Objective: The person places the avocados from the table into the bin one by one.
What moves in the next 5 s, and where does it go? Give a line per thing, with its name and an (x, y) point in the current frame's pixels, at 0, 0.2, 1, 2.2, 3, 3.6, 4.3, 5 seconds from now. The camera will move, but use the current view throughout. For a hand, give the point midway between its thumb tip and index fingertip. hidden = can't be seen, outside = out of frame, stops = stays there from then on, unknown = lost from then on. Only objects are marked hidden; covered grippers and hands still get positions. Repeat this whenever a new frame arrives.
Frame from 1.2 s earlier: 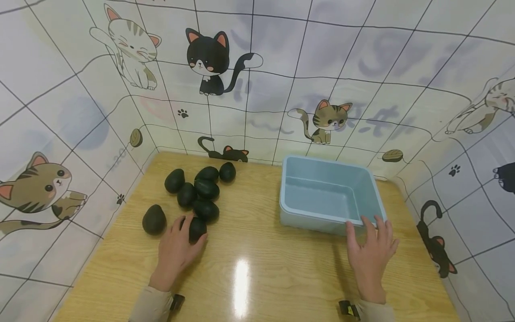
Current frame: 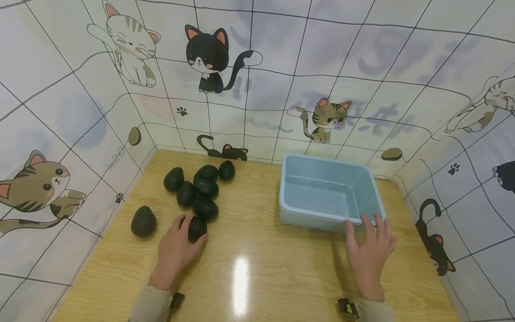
dark green avocado: (196, 227) (196, 227) (198, 224) (199, 218) (202, 212) (208, 210) (212, 209) (219, 206)
left hand: (202, 224) (203, 224) (204, 221) (205, 216) (209, 210) (215, 208) (219, 208) (225, 204)

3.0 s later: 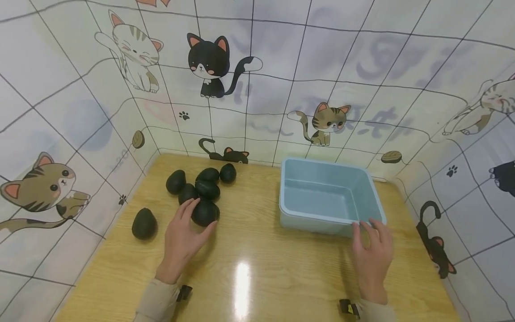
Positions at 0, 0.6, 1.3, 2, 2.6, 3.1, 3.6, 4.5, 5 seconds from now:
dark green avocado: (204, 213) (209, 211) (213, 210) (219, 207) (225, 203) (235, 200) (242, 198) (252, 193) (258, 192)
left hand: (210, 211) (216, 210) (220, 209) (226, 205) (232, 201) (242, 198) (250, 197) (259, 192) (266, 191)

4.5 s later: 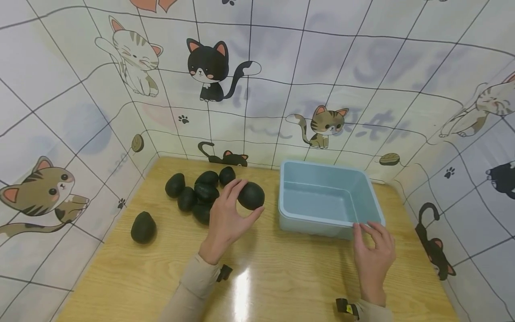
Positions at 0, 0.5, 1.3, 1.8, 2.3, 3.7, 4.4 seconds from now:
dark green avocado: (251, 196) (258, 195) (266, 194) (269, 193) (276, 192) (286, 192) (289, 193)
left hand: (258, 194) (265, 193) (272, 194) (275, 192) (282, 191) (293, 191) (297, 191)

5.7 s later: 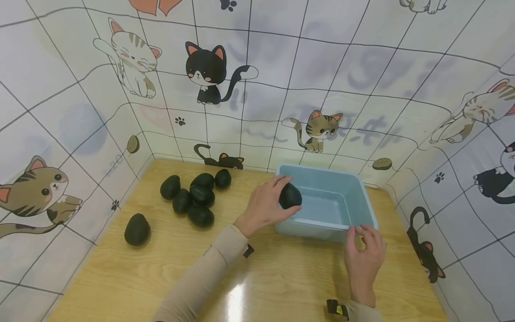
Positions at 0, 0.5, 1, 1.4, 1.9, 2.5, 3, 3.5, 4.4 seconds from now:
left hand: (300, 192) (294, 193) (286, 193) (278, 195) (274, 198) (269, 199) (266, 202) (263, 204) (258, 208)

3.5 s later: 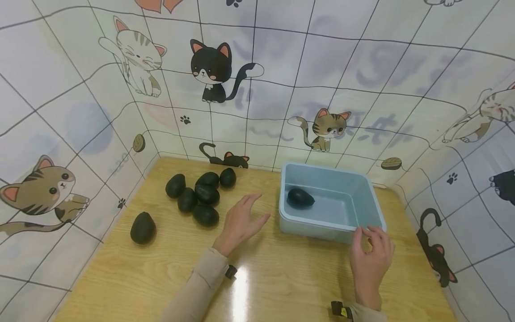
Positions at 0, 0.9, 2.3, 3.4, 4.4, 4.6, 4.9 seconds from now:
left hand: (268, 204) (264, 208) (254, 211) (247, 209) (241, 209) (239, 209) (236, 208)

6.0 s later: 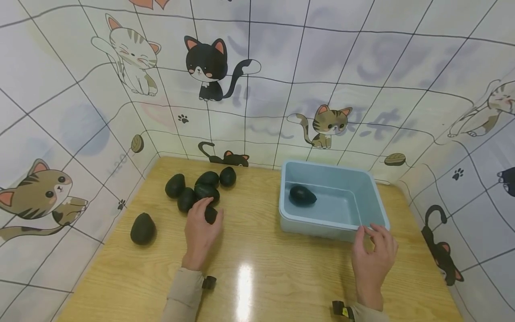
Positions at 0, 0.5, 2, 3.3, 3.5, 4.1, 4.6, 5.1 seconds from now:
left hand: (220, 205) (218, 206) (214, 208) (211, 210) (211, 210) stops

